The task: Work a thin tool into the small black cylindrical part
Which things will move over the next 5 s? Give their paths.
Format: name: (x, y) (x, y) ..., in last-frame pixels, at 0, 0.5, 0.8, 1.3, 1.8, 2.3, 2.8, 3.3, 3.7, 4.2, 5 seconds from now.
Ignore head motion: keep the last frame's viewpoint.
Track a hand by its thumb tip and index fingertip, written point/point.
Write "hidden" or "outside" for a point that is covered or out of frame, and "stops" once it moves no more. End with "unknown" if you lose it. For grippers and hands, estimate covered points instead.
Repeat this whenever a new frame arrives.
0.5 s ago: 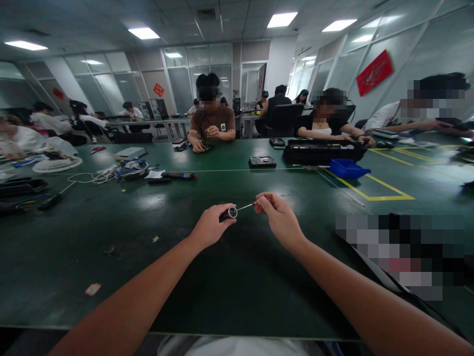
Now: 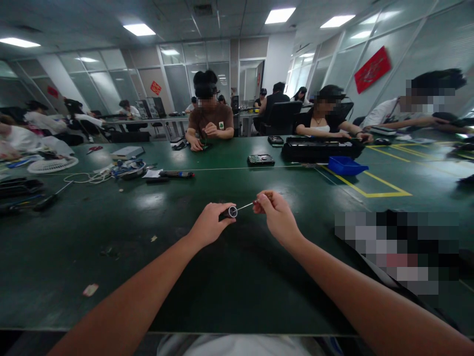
right hand: (260, 194)/(257, 197) (253, 198)/(258, 206) (252, 204)/(250, 204) (258, 201)/(249, 197) (256, 201)/(249, 202) (262, 194)/(257, 199) (259, 195)/(255, 199) (257, 194)/(256, 201) (255, 195)/(257, 205) (254, 202)/(250, 208) (252, 206)/(246, 199)

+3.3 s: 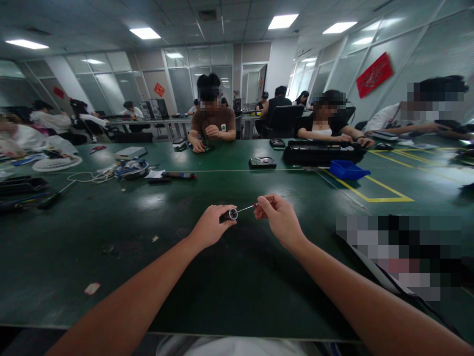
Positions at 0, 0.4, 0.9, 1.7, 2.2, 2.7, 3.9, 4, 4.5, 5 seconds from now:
right hand: (259, 197)/(257, 203) (257, 198)/(258, 208) (256, 204)/(252, 210) (254, 209)/(248, 201) (256, 206)/(251, 197) (257, 203)/(256, 201) (258, 199)/(256, 204) (258, 198)/(256, 204) (257, 203)/(255, 206) (258, 205)/(251, 202)

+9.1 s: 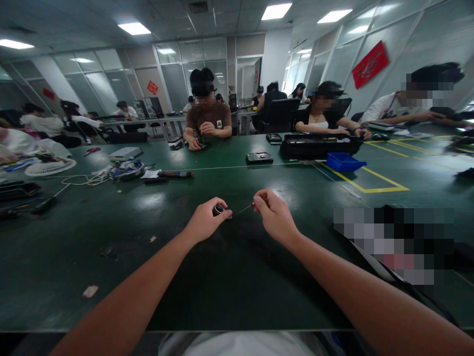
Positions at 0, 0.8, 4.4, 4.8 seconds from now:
small black cylindrical part with silver rim: (218, 210) (219, 213) (122, 199) (214, 207)
thin red-handled screwdriver: (250, 206) (250, 207) (246, 212) (253, 195)
left hand: (230, 210)/(227, 208) (226, 213)/(229, 210) (121, 192)/(119, 186) (214, 201)/(217, 193)
right hand: (256, 197)/(254, 202) (255, 199)/(252, 203) (249, 203)/(247, 207) (258, 193)/(255, 192)

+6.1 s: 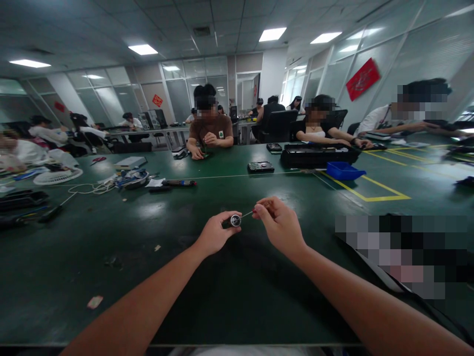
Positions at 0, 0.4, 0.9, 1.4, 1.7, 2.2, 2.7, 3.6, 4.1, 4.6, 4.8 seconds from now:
right hand: (257, 206)/(257, 207) (254, 205)/(259, 212) (252, 206)/(249, 210) (255, 209)/(249, 199) (257, 209)/(252, 206) (261, 207)/(255, 203) (258, 211)/(254, 208) (266, 199)/(263, 205) (261, 205)/(258, 208) stops

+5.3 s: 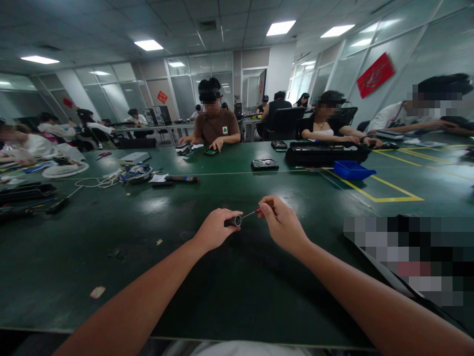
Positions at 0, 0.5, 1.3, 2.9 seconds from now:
left hand: (239, 228)/(244, 213) (238, 228)/(243, 214) (236, 220)/(237, 207) (240, 223)/(242, 223)

